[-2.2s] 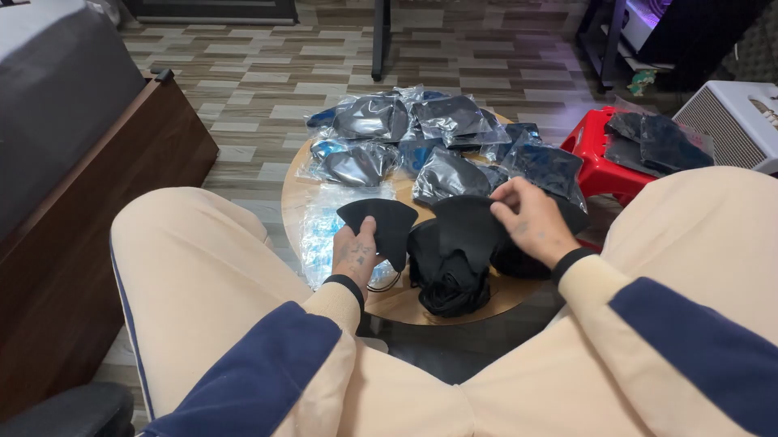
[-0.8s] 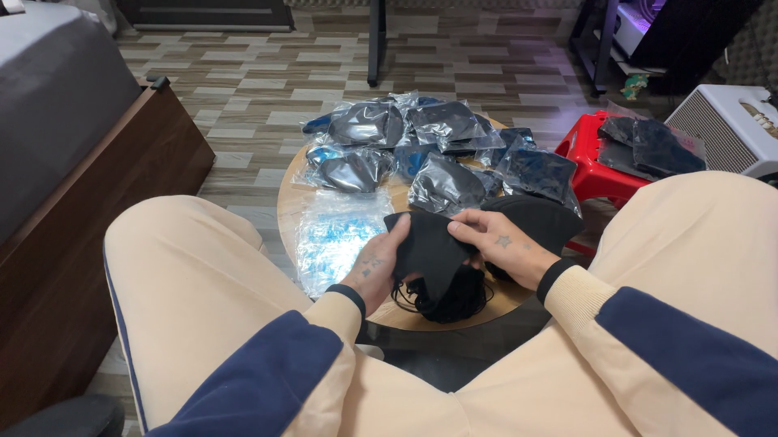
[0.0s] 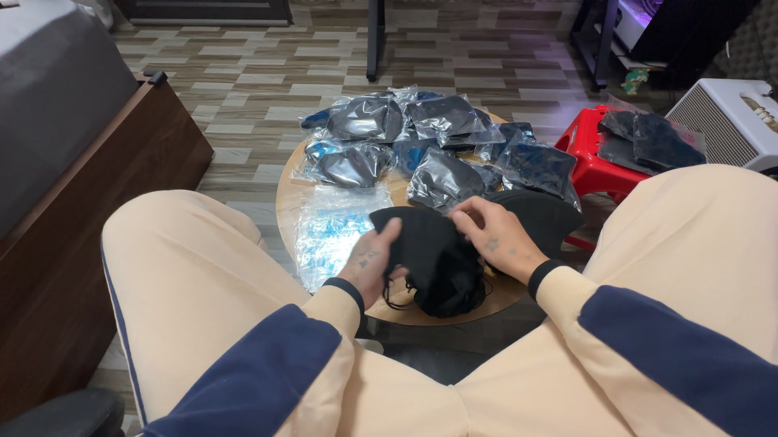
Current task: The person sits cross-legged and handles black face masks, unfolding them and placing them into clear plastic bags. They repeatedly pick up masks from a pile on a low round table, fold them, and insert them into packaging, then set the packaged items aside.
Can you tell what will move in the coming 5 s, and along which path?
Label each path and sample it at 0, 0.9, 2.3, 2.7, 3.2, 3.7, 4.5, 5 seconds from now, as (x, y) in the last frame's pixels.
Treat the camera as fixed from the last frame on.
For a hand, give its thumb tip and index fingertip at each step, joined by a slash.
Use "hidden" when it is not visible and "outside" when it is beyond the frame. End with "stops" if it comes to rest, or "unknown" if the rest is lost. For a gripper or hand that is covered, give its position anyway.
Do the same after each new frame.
stack of black face masks: (413, 238) (398, 242) (425, 242) (432, 234) (434, 243) (394, 236) (393, 237) (409, 242)
black face mask: hidden hidden hidden hidden hidden (448, 240) (456, 230) (432, 240)
left hand: (405, 213)/(405, 232) (384, 217)/(385, 232) (415, 207)/(424, 230) (394, 193)/(413, 186) (425, 207)/(440, 221) (382, 216)/(388, 232) (379, 213)/(386, 230) (416, 207)/(417, 231)
right hand: (454, 215)/(452, 216) (453, 240)/(459, 219) (447, 221)/(451, 215) (456, 209)/(443, 221) (445, 213)/(439, 226) (456, 244)/(457, 220) (475, 209)/(474, 204) (448, 225)/(445, 217)

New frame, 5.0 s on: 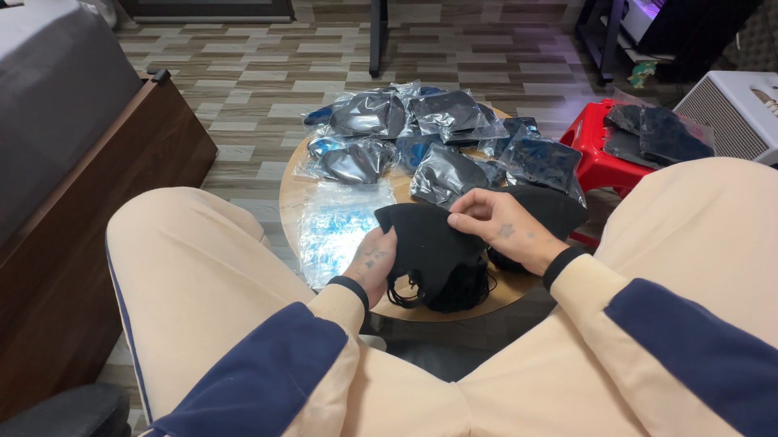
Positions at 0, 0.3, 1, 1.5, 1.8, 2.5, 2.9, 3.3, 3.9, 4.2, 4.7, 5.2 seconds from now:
stack of black face masks: (411, 239) (423, 239) (432, 228) (435, 239) (392, 231) (396, 236) (395, 231) (403, 232) (430, 242) (435, 237) (435, 236) (400, 234)
black face mask: hidden hidden hidden hidden (449, 237) (449, 237) (465, 226) (442, 248) (437, 242) hidden hidden hidden
left hand: (417, 204)/(419, 228) (423, 208)/(432, 228) (390, 187)/(410, 180) (430, 201)/(441, 214) (373, 214)/(379, 227) (379, 214)/(387, 230) (379, 213)/(385, 227) (399, 207)/(401, 223) (399, 192)/(424, 217) (403, 191)/(429, 198) (401, 190)/(430, 193) (383, 209)/(391, 225)
right hand: (450, 223)/(447, 214) (446, 221)/(451, 217) (455, 207)/(445, 219) (442, 208)/(438, 222) (455, 227)/(458, 215) (465, 234)/(469, 215) (482, 207)/(478, 197) (453, 228)/(443, 227) (450, 222)/(455, 215) (449, 213)/(443, 220) (452, 208)/(442, 219) (456, 244)/(460, 216)

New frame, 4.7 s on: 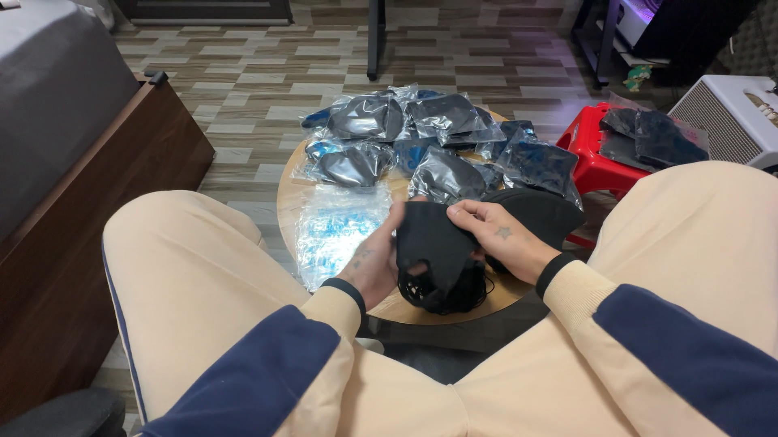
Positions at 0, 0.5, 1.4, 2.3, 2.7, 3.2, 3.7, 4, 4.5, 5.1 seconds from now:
stack of black face masks: (434, 239) (399, 237) (392, 236) (426, 242) (430, 235) (433, 238) (403, 237) (394, 238) (395, 236) (398, 225)
left hand: (400, 194)/(429, 197) (382, 212)/(390, 228) (372, 214)/(379, 229) (401, 192)/(425, 217) (385, 194)/(407, 189) (400, 195)/(429, 201) (389, 213)/(395, 229) (378, 216)/(385, 230) (378, 218)/(384, 233) (404, 200)/(409, 216)
right hand: (451, 212)/(441, 222) (455, 247)/(458, 219) (471, 216)/(472, 210) (450, 219)/(453, 217) (453, 210)/(442, 220) (445, 209)/(440, 223) (455, 241)/(458, 221) (454, 248)/(462, 218) (466, 225)/(465, 215) (460, 218)/(449, 219)

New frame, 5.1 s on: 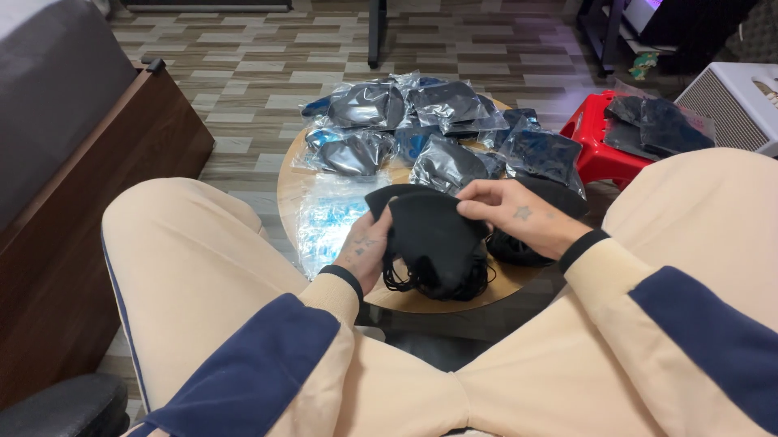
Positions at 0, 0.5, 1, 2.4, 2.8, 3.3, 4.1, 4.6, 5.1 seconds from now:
stack of black face masks: (399, 212) (423, 229) (433, 229) (403, 225) (404, 227) (402, 227) (407, 226) (427, 227) (428, 219)
black face mask: hidden hidden hidden hidden (452, 230) (455, 224) (431, 225) hidden hidden
left hand: (405, 187)/(410, 204) (428, 202)/(433, 215) (425, 191)/(441, 210) (386, 203)/(388, 217) (387, 205)/(386, 218) (386, 205)/(384, 217) (399, 198)/(398, 211) (409, 191)/(423, 212) (383, 178)/(408, 176)
right hand: (461, 206)/(450, 207) (452, 211)/(455, 211) (455, 207)/(458, 196) (457, 229)/(459, 209) (456, 237)/(464, 210) (468, 215)/(473, 205) (450, 211)/(451, 205) (448, 209)/(454, 204) (446, 197)/(441, 214)

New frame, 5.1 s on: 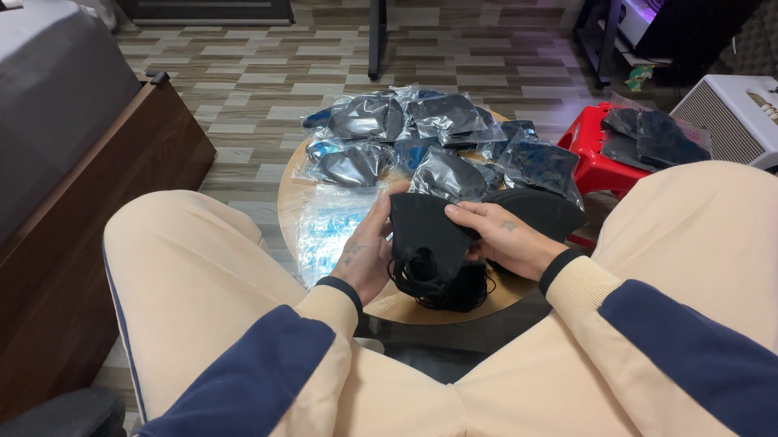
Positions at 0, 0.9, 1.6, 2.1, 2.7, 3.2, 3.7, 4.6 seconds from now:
stack of black face masks: (428, 231) (399, 238) (397, 239) (391, 232) (416, 240) (425, 239) (427, 231) (394, 232)
black face mask: hidden (449, 243) (452, 239) (483, 215) (434, 238) hidden hidden hidden
left hand: (383, 191)/(408, 188) (381, 218)/(384, 233) (376, 222)/(375, 233) (370, 219)/(366, 229) (420, 211)/(421, 224) (404, 206)/(414, 220) (385, 190)/(412, 188) (378, 213)/(381, 224)
right hand: (446, 209)/(441, 226) (456, 246)/(459, 223) (465, 233)/(470, 220) (511, 190)/(504, 188) (451, 224)/(455, 219) (449, 217)/(451, 213) (448, 210)/(437, 225) (450, 249)/(455, 218)

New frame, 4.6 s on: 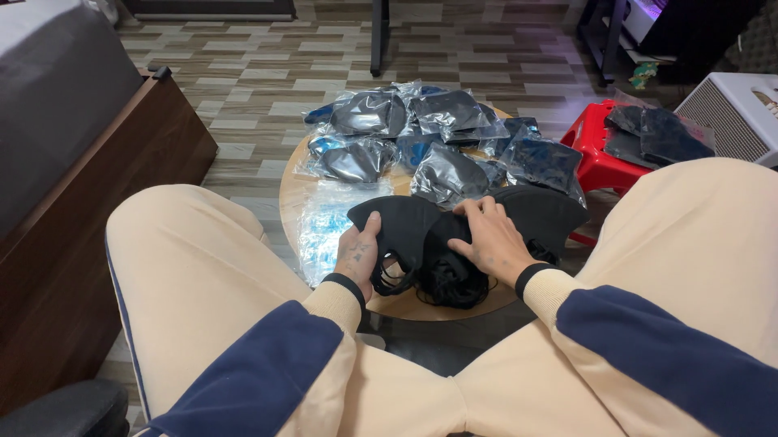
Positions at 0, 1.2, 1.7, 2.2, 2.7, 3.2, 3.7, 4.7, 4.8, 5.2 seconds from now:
stack of black face masks: (396, 227) (389, 222) (419, 234) (429, 236) (431, 227) (432, 230) (402, 232) (400, 233) (400, 233) (396, 226)
black face mask: (450, 237) (480, 215) (435, 234) hidden hidden hidden hidden hidden hidden hidden
black face mask: hidden hidden hidden hidden hidden hidden (455, 236) (455, 236) (455, 236) (473, 222)
left hand: (381, 208)/(384, 220) (367, 208)/(365, 220) (421, 203)/(418, 216) (411, 204)/(421, 221) (389, 185)/(415, 183) (399, 197)/(429, 208) (386, 215)/(383, 226) (385, 216)/(379, 224) (387, 214)/(380, 223) (379, 213)/(372, 222)
right hand: (453, 245)/(458, 214) (495, 193)/(489, 191) (450, 221)/(454, 214) (450, 213)/(455, 207) (451, 204)/(439, 218) (447, 203)/(442, 216) (460, 230)/(462, 216) (465, 233)/(472, 208) (467, 231)/(475, 209) (491, 198)/(485, 192)

